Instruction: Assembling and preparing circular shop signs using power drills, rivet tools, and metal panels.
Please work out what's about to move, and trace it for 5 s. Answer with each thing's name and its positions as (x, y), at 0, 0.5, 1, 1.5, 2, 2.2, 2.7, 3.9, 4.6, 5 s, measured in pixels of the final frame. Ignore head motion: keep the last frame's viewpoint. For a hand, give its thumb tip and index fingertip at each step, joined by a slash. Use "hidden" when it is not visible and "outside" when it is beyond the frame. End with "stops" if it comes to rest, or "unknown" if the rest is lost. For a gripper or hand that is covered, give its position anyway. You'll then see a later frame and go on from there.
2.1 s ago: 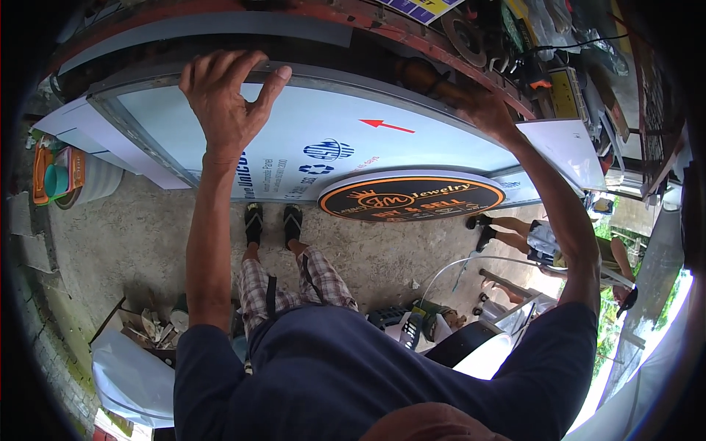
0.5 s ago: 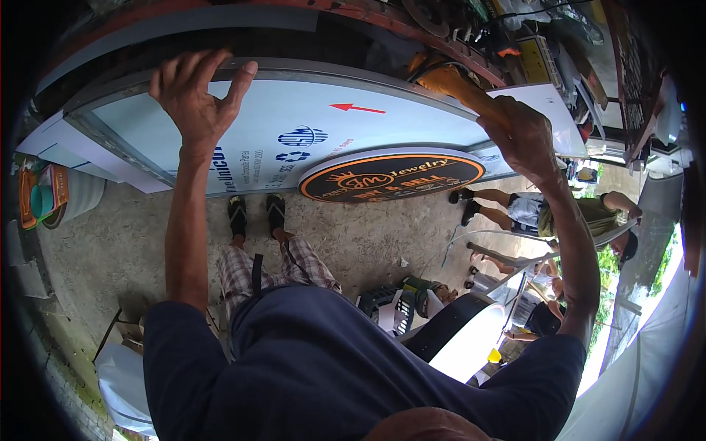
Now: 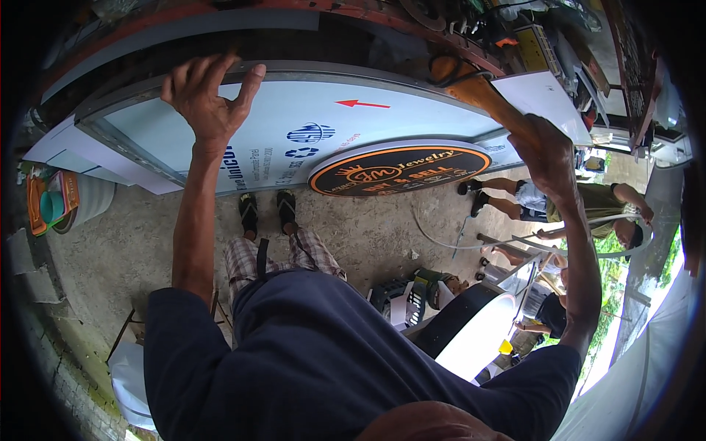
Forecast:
orange corded power drill: (472, 88) (516, 113) (491, 188) (371, 261) (311, 261) (297, 254) (310, 232) (343, 328) (365, 343) (366, 345)
crumpled grey patterned rag: hidden hidden hidden (321, 384) (321, 384) (321, 384) (321, 384) (319, 375) (373, 345) (350, 395)
left hand: (261, 70)/(238, 59) (252, 59)/(233, 53) (355, 102)/(380, 133) (417, 193)/(426, 216) (383, 209)/(420, 197) (345, 194)/(398, 168) (349, 213)/(412, 153) (392, 355)/(418, 324) (412, 355)/(420, 341) (416, 355)/(419, 334)
right hand: (513, 136)/(521, 121) (557, 194)/(567, 172) (532, 270)/(553, 249) (401, 341)/(423, 335) outside outside (326, 316)/(326, 315) (308, 381)/(317, 384) (364, 353)/(376, 355) (351, 395)/(355, 396)

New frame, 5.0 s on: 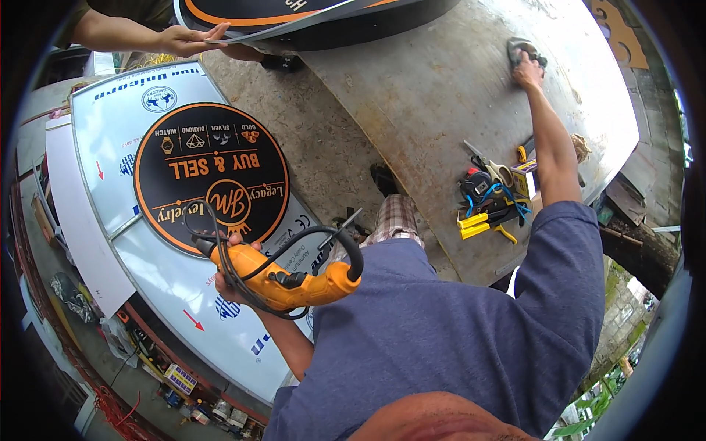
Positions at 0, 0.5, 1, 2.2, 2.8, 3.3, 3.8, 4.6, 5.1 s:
orange corded power drill: (270, 281) (289, 257) (324, 243) (421, 139) (427, 139) stops
crumpled grey patterned rag: (523, 52) (388, 128) (499, 95) stops
long curved metal trim strip: hidden hidden (537, 2) (537, 2) (537, 2) (537, 2) (537, 2) (399, 11) (417, 2)
left hand: (217, 278)/(219, 237) (240, 246)/(248, 208) (290, 218)/(300, 186) (461, 117)/(462, 94) (453, 108)/(455, 96) (342, 114)/(351, 119) (347, 136)/(355, 150) (306, 28)/(322, 34) (307, 21)/(321, 30)
right hand: (515, 63)/(518, 52) (415, 157)/(398, 141) (456, 207)/(435, 202) (423, 205)/(433, 194) (418, 206)/(429, 199) (449, 184)/(462, 180) (482, 70)/(473, 72) (476, 55)/(467, 58) (477, 60)/(469, 62)

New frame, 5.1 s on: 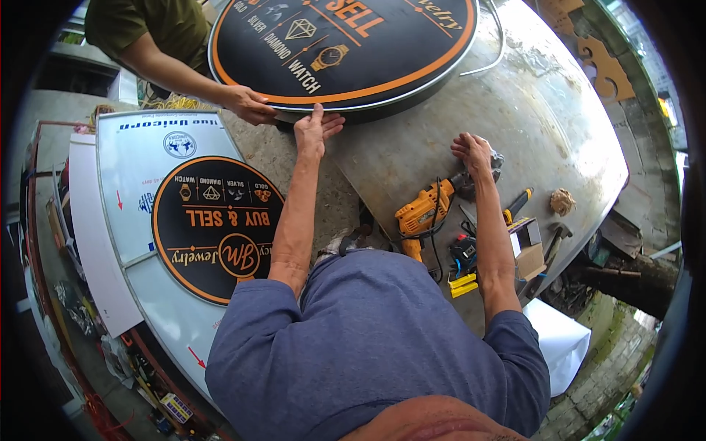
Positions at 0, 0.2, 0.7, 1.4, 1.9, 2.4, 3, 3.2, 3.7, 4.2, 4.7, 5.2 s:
long curved metal trim strip: (408, 94) (411, 93) (422, 89) (415, 91) (418, 87) (424, 86) (427, 85) (427, 84) (427, 86) (518, 50) (515, 45) (509, 37)
left hand: (318, 104)/(330, 111) (317, 104)/(327, 110) (317, 105)/(326, 109) (318, 103)/(327, 114) (318, 101)/(314, 115) (323, 112)/(290, 104) (325, 111)/(285, 107) stops
right hand: (465, 132)/(459, 134) (459, 116)/(451, 118) (436, 76)/(437, 79) (435, 73)/(436, 78) (436, 71)/(437, 77) (432, 74)/(447, 70) (433, 74)/(446, 66) (432, 73)/(446, 65) (434, 75)/(448, 68) (488, 77)/(504, 89) (495, 57)/(500, 61) (499, 51)/(504, 50)

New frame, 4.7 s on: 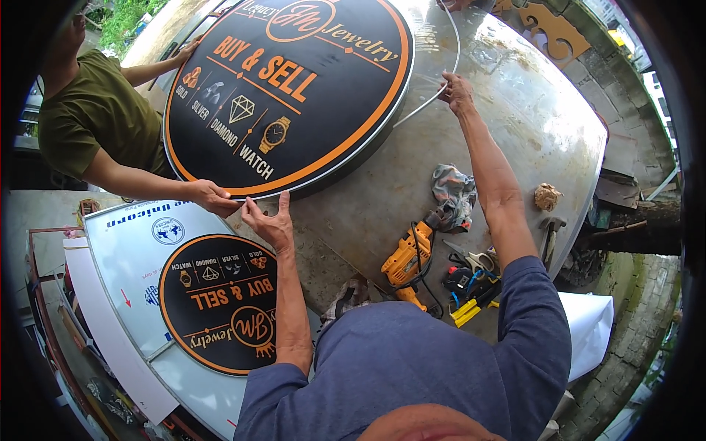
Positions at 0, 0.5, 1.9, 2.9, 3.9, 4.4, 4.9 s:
long curved metal trim strip: (457, 57) (449, 51) (444, 113) (411, 115) stops
right hand: (442, 72)/(449, 73) (444, 64)/(449, 60) (436, 137)/(446, 124) (400, 142)/(415, 127) stops

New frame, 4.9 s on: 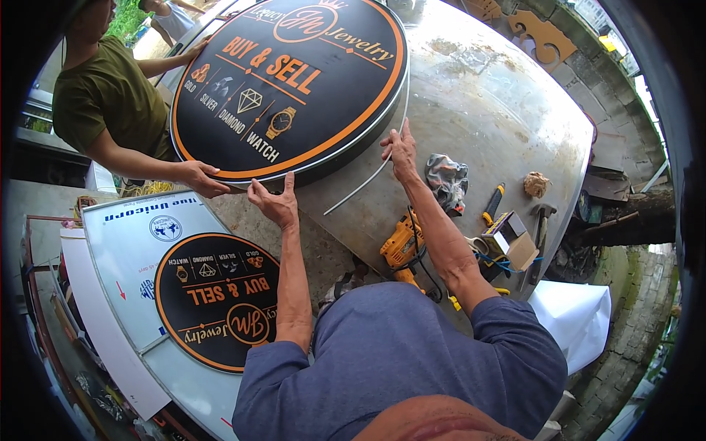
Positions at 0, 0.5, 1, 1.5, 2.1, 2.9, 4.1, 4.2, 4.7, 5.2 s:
left hand: (291, 173)/(254, 179) (291, 173)/(252, 179) (292, 173)/(254, 179) (296, 172)/(255, 178) (295, 174)/(254, 181) (297, 171)/(252, 180) (266, 183)/(242, 182) (258, 181)/(241, 181) (257, 178)/(246, 179) (286, 177)/(259, 162)

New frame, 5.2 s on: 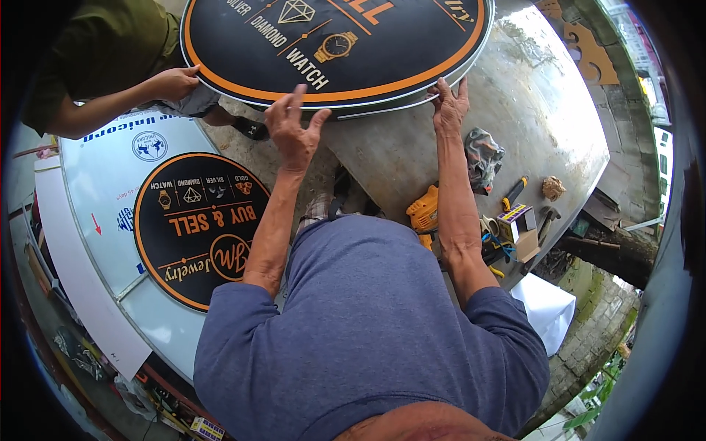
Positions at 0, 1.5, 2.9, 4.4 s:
long curved metal trim strip: (472, 64) (478, 74) (484, 28) (484, 66)
left hand: (330, 111)/(302, 88) (443, 77)/(459, 63) (447, 80)/(460, 66) (446, 78)/(455, 64)
right hand: (439, 81)/(459, 72) (464, 88)/(474, 82) (483, 40)/(485, 35) (467, 91)/(470, 83)

